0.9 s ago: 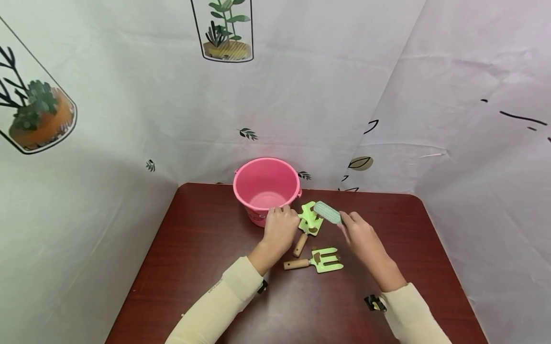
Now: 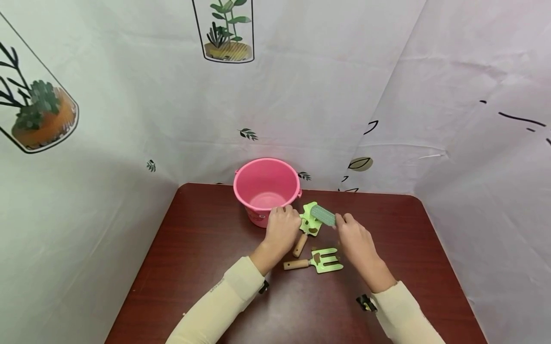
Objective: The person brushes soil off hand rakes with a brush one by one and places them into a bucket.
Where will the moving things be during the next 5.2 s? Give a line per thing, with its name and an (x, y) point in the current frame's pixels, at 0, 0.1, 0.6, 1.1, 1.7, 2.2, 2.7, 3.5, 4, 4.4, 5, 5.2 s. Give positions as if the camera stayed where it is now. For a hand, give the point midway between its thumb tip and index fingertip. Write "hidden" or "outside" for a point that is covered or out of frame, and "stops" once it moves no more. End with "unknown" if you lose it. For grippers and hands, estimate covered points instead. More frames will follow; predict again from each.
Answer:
green scrub brush: (326, 218) (328, 217) (341, 211) (320, 219) (327, 216) (338, 213) (323, 213) (330, 213) (345, 209) (345, 208) (332, 211) (331, 212)
green claw rake with wooden handle: (304, 216) (304, 216) (302, 214) (301, 215) (301, 214) (299, 214) (301, 215) (301, 216) (299, 217) (299, 223) stops
left hand: (288, 217) (287, 217) (285, 217) (286, 215) (285, 215) (283, 216) (285, 217) (284, 218) (283, 224) (290, 230) stops
right hand: (333, 224) (335, 223) (348, 219) (327, 225) (333, 222) (344, 220) (329, 220) (337, 220) (353, 217) (351, 215) (338, 218) (335, 219)

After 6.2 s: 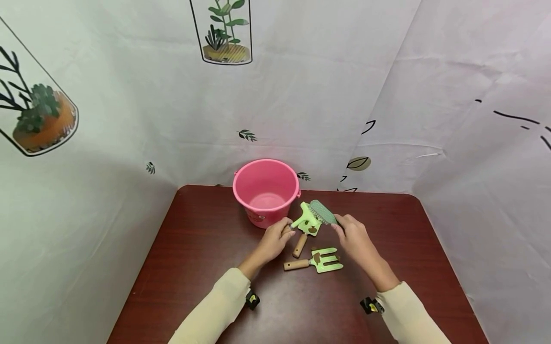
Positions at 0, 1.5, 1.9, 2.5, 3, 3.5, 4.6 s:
green scrub brush: (326, 214) (323, 214) (329, 214) (333, 212) (319, 213) (323, 212) (350, 219)
green claw rake with wooden handle: (296, 223) (296, 223) (297, 223) (296, 223) (297, 224) (296, 225) (270, 191)
left hand: (291, 231) (291, 229) (292, 230) (290, 230) (292, 231) (292, 232) (258, 201)
right hand: (331, 222) (329, 222) (334, 223) (338, 221) (325, 222) (329, 222) (356, 228)

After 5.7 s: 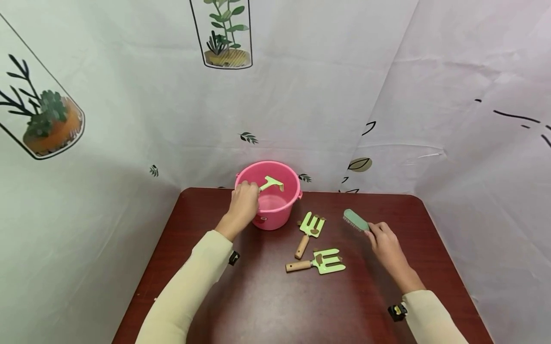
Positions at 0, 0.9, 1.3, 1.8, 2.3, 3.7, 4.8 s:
green claw rake with wooden handle: (264, 186) (268, 198) (269, 205) (270, 207) (268, 207) (262, 206) (262, 206)
left hand: (253, 195) (259, 199) (262, 204) (260, 203) (261, 201) (291, 211) (302, 243)

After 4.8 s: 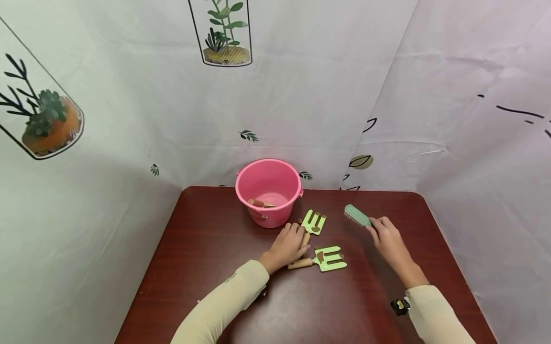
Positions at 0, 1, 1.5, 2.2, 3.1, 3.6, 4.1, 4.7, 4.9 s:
green scrub brush: (360, 217) (361, 219) (362, 220) (362, 222) (359, 222) (354, 221) (343, 220) (329, 221) (325, 221)
green three-pronged hand fork with wooden handle: (309, 231) (309, 231) (306, 230) (307, 230) (306, 228) (308, 226) (310, 224) (309, 218) (308, 217)
left hand: (303, 241) (299, 244) (295, 240) (294, 232) (296, 232) (298, 231) (299, 228) (299, 222) (298, 223)
right hand: (368, 226) (369, 227) (370, 228) (370, 230) (367, 230) (361, 229) (349, 227) (335, 227) (332, 227)

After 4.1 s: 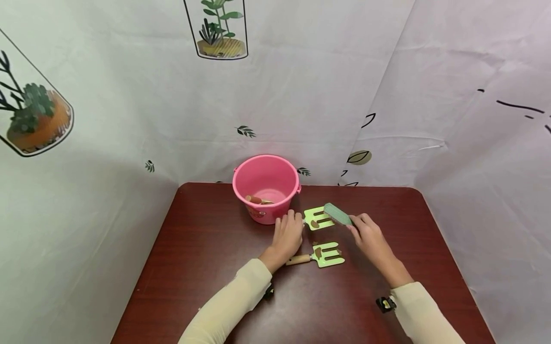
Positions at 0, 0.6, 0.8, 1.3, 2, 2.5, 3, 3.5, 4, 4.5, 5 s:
green scrub brush: (341, 217) (327, 218) (323, 218) (325, 215) (335, 209) (345, 207) (343, 206) (324, 214) (319, 215) (331, 209) (341, 206)
right hand: (347, 223) (333, 224) (330, 224) (333, 221) (342, 217) (352, 215) (350, 214) (330, 222) (325, 224) (337, 218) (348, 214)

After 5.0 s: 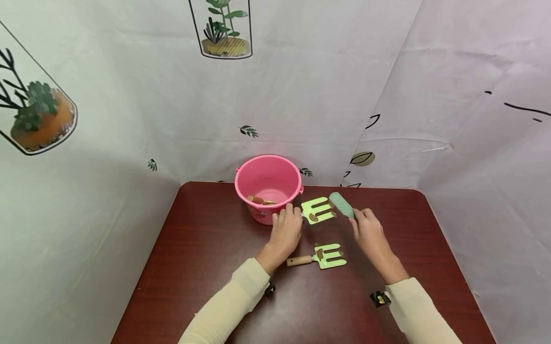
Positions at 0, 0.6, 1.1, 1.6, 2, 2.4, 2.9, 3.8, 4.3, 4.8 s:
green scrub brush: (344, 207) (341, 210) (321, 218) (328, 216) (335, 211) (342, 208) (349, 207) (319, 217) (323, 216) (336, 212)
right hand: (351, 216) (348, 219) (326, 227) (333, 224) (342, 220) (349, 217) (356, 217) (325, 226) (330, 224) (341, 220)

